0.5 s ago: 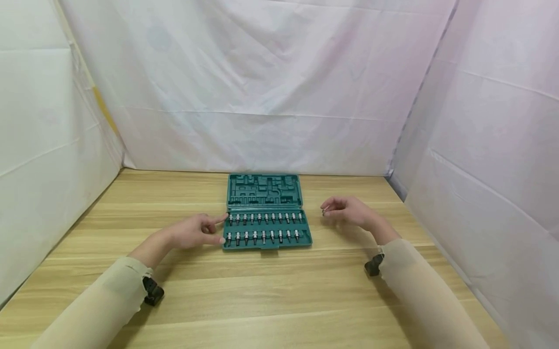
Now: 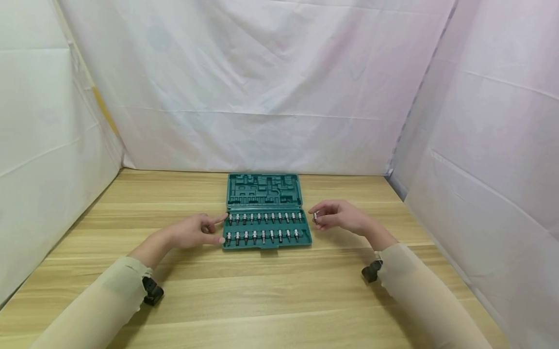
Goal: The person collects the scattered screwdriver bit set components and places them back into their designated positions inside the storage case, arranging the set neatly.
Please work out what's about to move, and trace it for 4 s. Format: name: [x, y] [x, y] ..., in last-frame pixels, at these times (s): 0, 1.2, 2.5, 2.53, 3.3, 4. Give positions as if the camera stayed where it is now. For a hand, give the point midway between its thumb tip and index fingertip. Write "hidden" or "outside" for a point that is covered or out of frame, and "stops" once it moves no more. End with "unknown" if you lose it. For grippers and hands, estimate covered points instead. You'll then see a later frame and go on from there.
small silver screwdriver bit socket: [316, 216] [304, 232] stops
right hand: [315, 217] [303, 232] [302, 228] [302, 228] [306, 190] [302, 172]

